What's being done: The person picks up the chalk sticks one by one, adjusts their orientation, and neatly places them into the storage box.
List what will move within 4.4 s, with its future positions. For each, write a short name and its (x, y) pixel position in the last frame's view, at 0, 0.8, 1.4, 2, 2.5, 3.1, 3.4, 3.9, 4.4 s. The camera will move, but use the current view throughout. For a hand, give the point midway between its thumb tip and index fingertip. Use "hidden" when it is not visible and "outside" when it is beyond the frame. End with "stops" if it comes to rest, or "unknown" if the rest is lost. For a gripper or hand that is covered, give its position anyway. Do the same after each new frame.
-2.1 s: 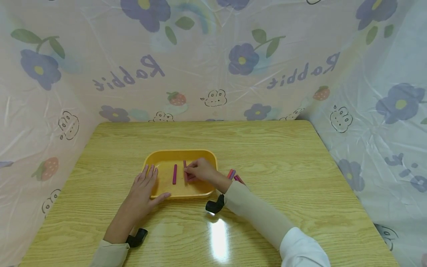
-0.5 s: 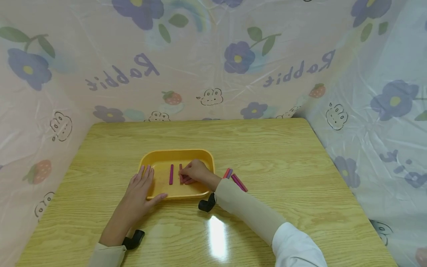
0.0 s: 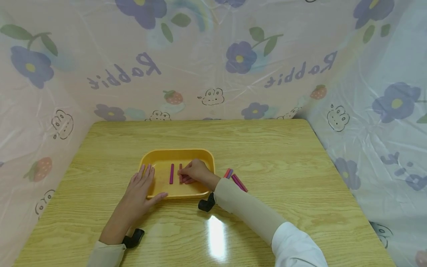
right hand: (180, 175) (181, 174) (180, 171) (178, 167) (185, 161) (228, 160) (239, 170) (241, 181) (238, 183)

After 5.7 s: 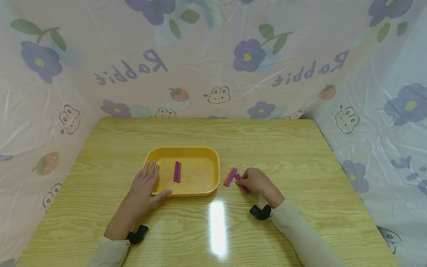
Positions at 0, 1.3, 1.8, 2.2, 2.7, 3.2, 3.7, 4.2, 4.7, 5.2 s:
brownish-red chalk stick: (244, 183) (247, 178) (246, 175) (244, 172) (242, 170) (237, 168) (232, 167) (225, 167) (216, 167) (206, 167)
right hand: (241, 186) (246, 179) (245, 174) (243, 171) (242, 167) (237, 165) (232, 165) (224, 165) (214, 164) (204, 163)

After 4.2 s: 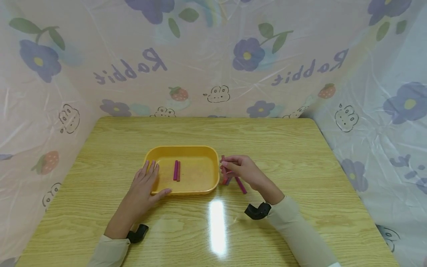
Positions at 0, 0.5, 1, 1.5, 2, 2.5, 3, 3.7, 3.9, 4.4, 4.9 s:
brownish-red chalk stick: (224, 166) (215, 166) (205, 166) (195, 166) (190, 166) (188, 168) (186, 169) (185, 170) stops
right hand: (224, 164) (214, 163) (203, 162) (195, 163) (189, 164) (187, 165) (185, 165) (183, 167) stops

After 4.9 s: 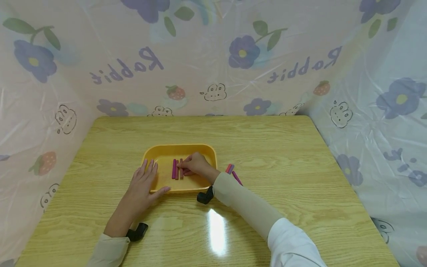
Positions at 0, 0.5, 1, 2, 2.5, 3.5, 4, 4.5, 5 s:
right hand: (180, 167) (179, 168) (179, 167) (180, 167) (180, 167) (187, 160) (211, 154) (229, 159) (239, 169)

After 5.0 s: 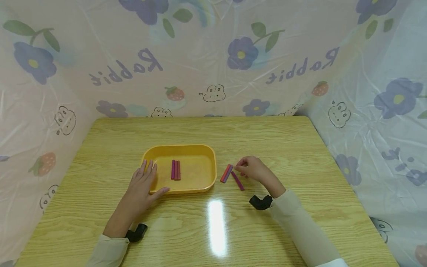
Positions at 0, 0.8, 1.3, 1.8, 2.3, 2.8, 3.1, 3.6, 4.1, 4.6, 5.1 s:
magenta chalk stick: (238, 181) (238, 181) (238, 181) (239, 180) (241, 175) (238, 169) (236, 168) (231, 166) (226, 164) (215, 163) (203, 164)
right hand: (238, 170) (239, 180) (237, 181) (239, 180) (241, 173) (238, 166) (237, 164) (233, 164) (226, 162) (216, 161) (203, 162)

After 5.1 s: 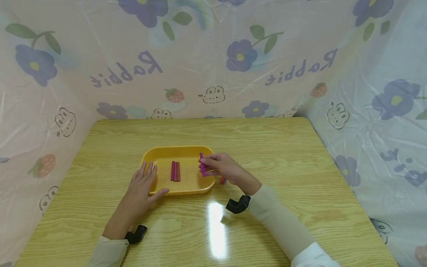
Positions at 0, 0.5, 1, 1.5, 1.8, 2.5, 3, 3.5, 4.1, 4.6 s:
magenta chalk stick: (203, 165) (195, 165) (191, 164) (189, 165) (188, 166) (185, 169) (184, 170) stops
right hand: (202, 162) (195, 162) (191, 162) (188, 163) (186, 163) (184, 168) stops

